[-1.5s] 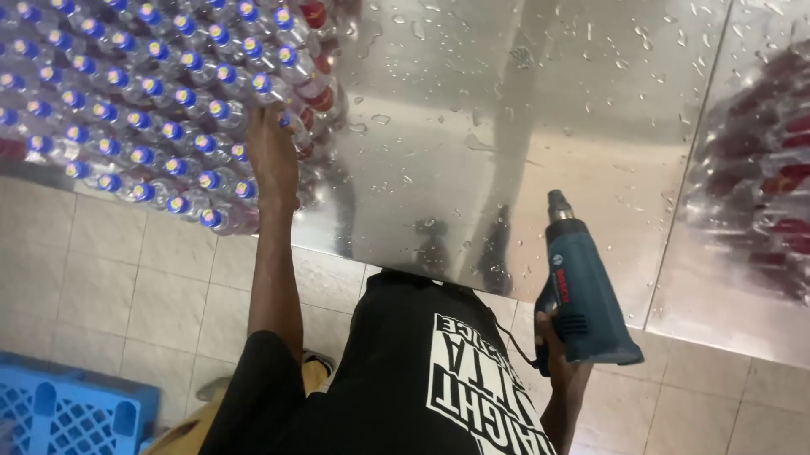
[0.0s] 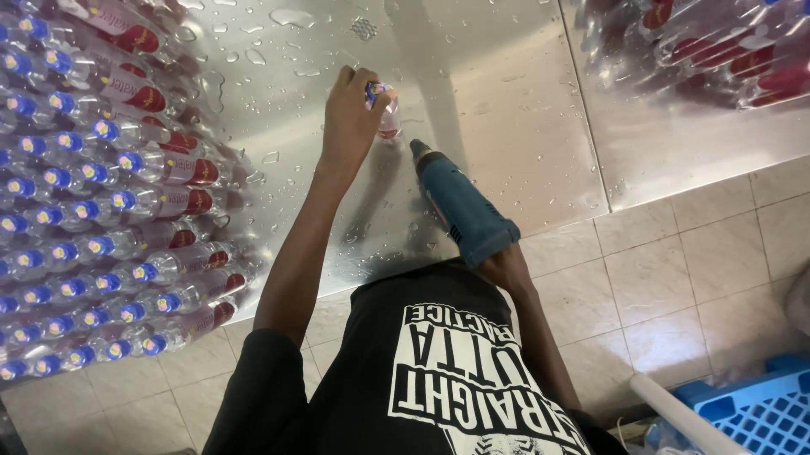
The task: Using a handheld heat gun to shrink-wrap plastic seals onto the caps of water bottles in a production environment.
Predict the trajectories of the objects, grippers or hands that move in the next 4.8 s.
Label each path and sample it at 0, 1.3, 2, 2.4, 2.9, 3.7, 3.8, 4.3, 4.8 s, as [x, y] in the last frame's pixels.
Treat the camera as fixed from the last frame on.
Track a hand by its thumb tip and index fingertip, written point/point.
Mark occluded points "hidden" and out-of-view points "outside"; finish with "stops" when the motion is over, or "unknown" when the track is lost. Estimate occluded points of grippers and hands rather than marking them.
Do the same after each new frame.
blue heat gun: [463, 206] [452, 201] [447, 208] [458, 210] [454, 214] [490, 209] [537, 209] [726, 259] [721, 243]
blue-capped water bottle: [383, 110] [380, 106] [382, 107] [381, 106] [380, 103] [388, 106] [423, 105] [640, 95] [691, 73]
left hand: [387, 93]/[378, 85] [377, 95]/[374, 67] [377, 90]/[387, 67] [377, 90]/[378, 72] [382, 91]/[371, 72] [416, 128]/[409, 109] [449, 129]/[433, 103] [631, 115]/[626, 69] [690, 99]/[659, 69]
right hand: [470, 243]/[483, 247] [452, 245]/[465, 239] [447, 253]/[459, 241] [455, 266]/[466, 250] [451, 270]/[461, 251] [497, 255]/[506, 237] [527, 253]/[540, 241] [657, 272]/[666, 291] [689, 257]/[691, 264]

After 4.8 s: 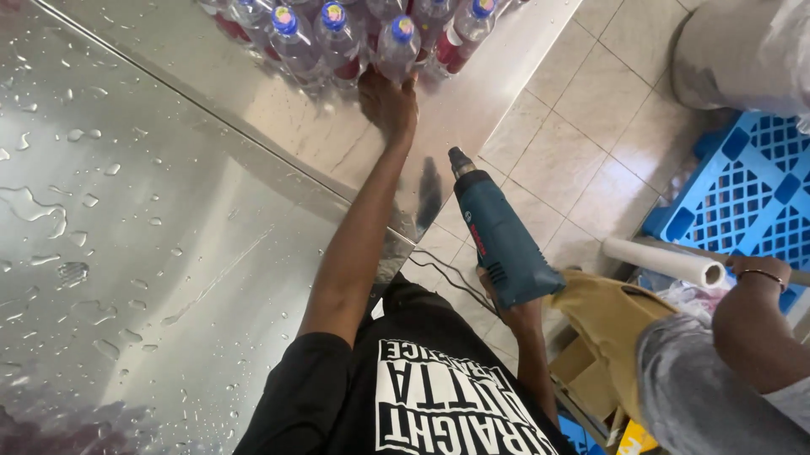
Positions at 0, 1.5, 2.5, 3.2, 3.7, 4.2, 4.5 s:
blue heat gun: [500, 234] [275, 399] [245, 404] [247, 402] [253, 399] [264, 394] [247, 399]
blue-capped water bottle: hidden outside [76, 444] [80, 445] [73, 454] stops
left hand: [415, 72]/[368, 66] outside [83, 403]/[61, 395] [85, 403]/[65, 396] [78, 416]/[60, 396] [78, 409]/[63, 398] [70, 418]/[59, 392]
right hand: [479, 271]/[491, 266] [302, 429]/[325, 421] [273, 417]/[298, 414] [276, 413]/[300, 409] [286, 413]/[309, 409] [289, 415]/[313, 411] [274, 414]/[297, 408]

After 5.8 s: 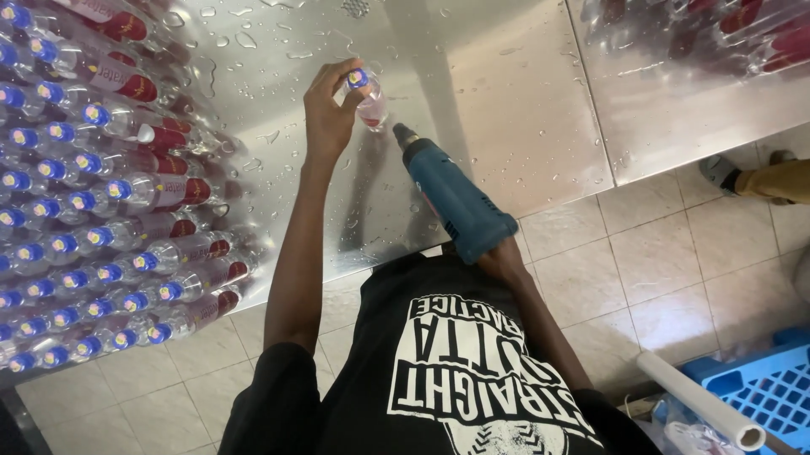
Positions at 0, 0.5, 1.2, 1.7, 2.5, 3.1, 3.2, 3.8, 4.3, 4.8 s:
blue heat gun: [456, 196] [480, 200] [492, 188] [480, 191] [636, 202] [727, 241] [729, 237] [655, 181] [505, 196] [484, 208]
blue-capped water bottle: [367, 99] [365, 105] [382, 88] [387, 78] [464, 84] [693, 19] [697, 14] hidden hidden hidden
blue-capped water bottle: [161, 191] [161, 191] [161, 191] [161, 191] hidden hidden hidden hidden [168, 195] [336, 112]
left hand: [362, 85]/[360, 62] [395, 139]/[355, 96] [360, 105]/[341, 71] [377, 69]/[368, 44] [495, 105]/[474, 83] [694, 40]/[635, 19] [690, 32]/[641, 17] [341, 177]/[325, 157] [153, 191]/[121, 179] [343, 103]/[324, 87]
right hand: [465, 225]/[483, 233] [495, 226]/[513, 234] [514, 211]/[532, 218] [499, 218]/[517, 224] [594, 233]/[613, 244] [688, 257]/[688, 265] [692, 254]/[689, 262] [616, 220]/[629, 221] [489, 242]/[501, 240] [494, 242]/[509, 248]

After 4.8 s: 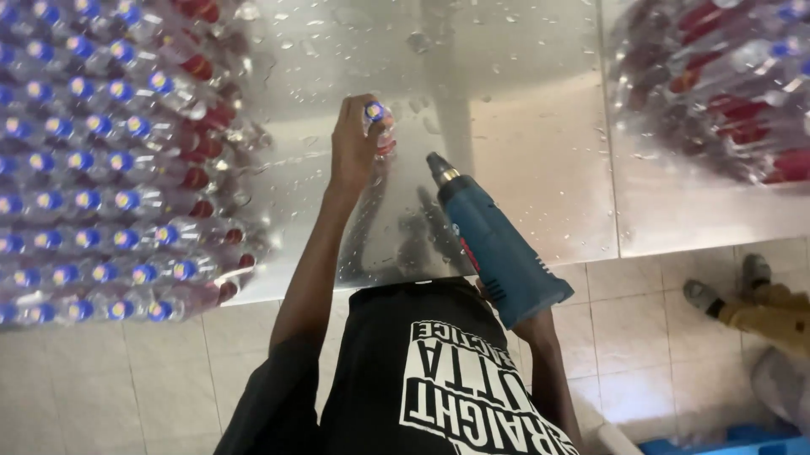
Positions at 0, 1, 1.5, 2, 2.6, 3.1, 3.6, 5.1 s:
blue heat gun: [496, 246] [476, 234] [456, 228] [465, 228] [461, 225] [472, 232] [472, 234] [493, 253]
blue-capped water bottle: [380, 128] [404, 130] [405, 127] [408, 131] [405, 130] stops
left hand: [388, 122]/[373, 103] [402, 114]/[401, 102] [410, 113]/[399, 103] [413, 119]/[402, 104] [411, 118]/[398, 100] [407, 116]/[397, 91] [391, 117]/[394, 92] [425, 156]/[411, 125]
right hand: [500, 281]/[512, 290] [484, 267]/[499, 266] [469, 262]/[485, 256] [470, 267]/[488, 255] [465, 264]/[483, 245] [465, 280]/[483, 255] [462, 283]/[477, 253] [505, 278]/[522, 282]

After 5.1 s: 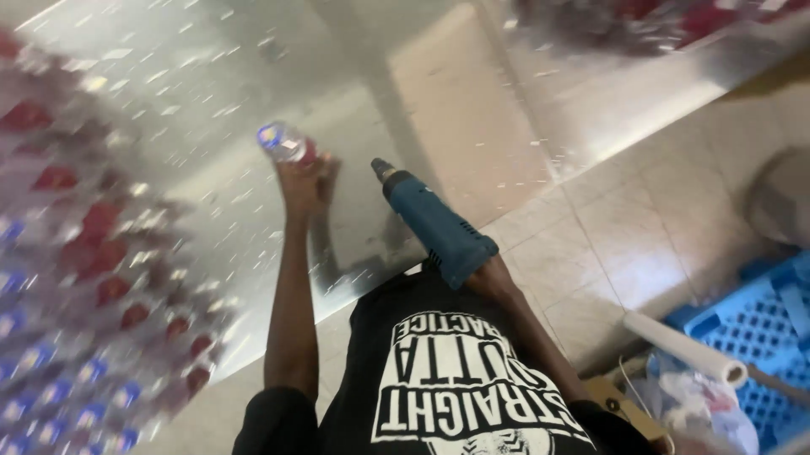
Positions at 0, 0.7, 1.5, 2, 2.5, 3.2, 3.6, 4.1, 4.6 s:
blue heat gun: [437, 225] [669, 237] [542, 197] [455, 247] [415, 233] [398, 250] [384, 251] [391, 248] [402, 249]
blue-capped water bottle: [287, 145] [575, 22] hidden hidden hidden hidden hidden hidden hidden
blue-capped water bottle: hidden hidden hidden [88, 228] [254, 212] [254, 213] [246, 223] [245, 212] [241, 206]
left hand: [330, 156]/[300, 132] [585, 46]/[541, 17] [81, 217]/[12, 221] [89, 199]/[45, 190] [279, 170]/[252, 158] [265, 175]/[269, 143] [257, 174]/[272, 156] [261, 165]/[258, 143] [273, 162]/[262, 147]
right hand: [457, 244]/[475, 241] [628, 262]/[628, 279] [525, 242]/[536, 245] [455, 291]/[473, 290] [438, 274]/[455, 274] [422, 282]/[439, 279] [409, 279]/[425, 274] [412, 284]/[427, 277] [415, 290]/[429, 281]

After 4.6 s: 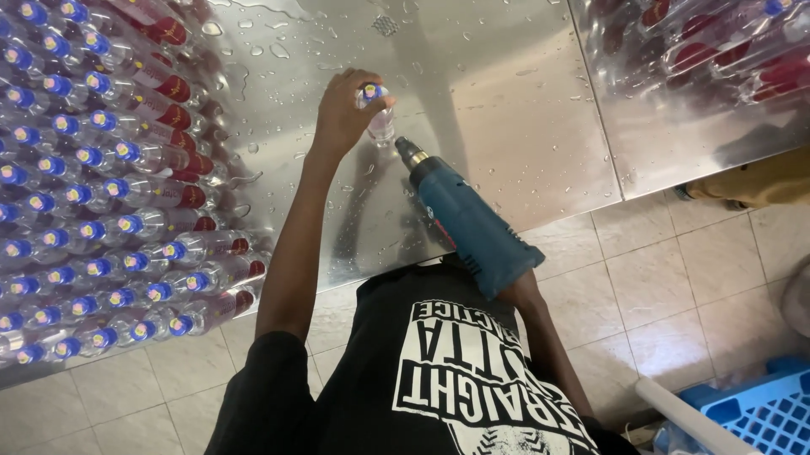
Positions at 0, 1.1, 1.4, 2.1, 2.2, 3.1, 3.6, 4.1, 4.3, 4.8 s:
blue heat gun: [471, 221] [459, 218] [447, 208] [458, 227] [463, 225] [699, 246] [695, 253] [606, 181] [554, 181] [514, 217]
blue-capped water bottle: [377, 112] [381, 104] [380, 107] [386, 112] [388, 113] [575, 81] hidden hidden hidden hidden
blue-capped water bottle: [228, 276] [228, 276] [228, 276] [228, 276] [228, 276] hidden hidden hidden [234, 283] [310, 200]
left hand: [392, 99]/[383, 86] [392, 94]/[384, 79] [388, 96]/[390, 76] [398, 103]/[387, 82] [394, 103]/[386, 74] [589, 97]/[573, 62] [636, 82]/[626, 36] [244, 195]/[192, 184] [230, 282]/[194, 270] [304, 193]/[289, 178]
right hand: [476, 262]/[490, 258] [463, 264]/[474, 255] [454, 253]/[464, 242] [467, 271]/[472, 249] [470, 269]/[476, 249] [661, 274]/[666, 282] [653, 284]/[659, 303] [579, 242]/[595, 226] [542, 227]/[556, 241] [506, 258]/[527, 266]

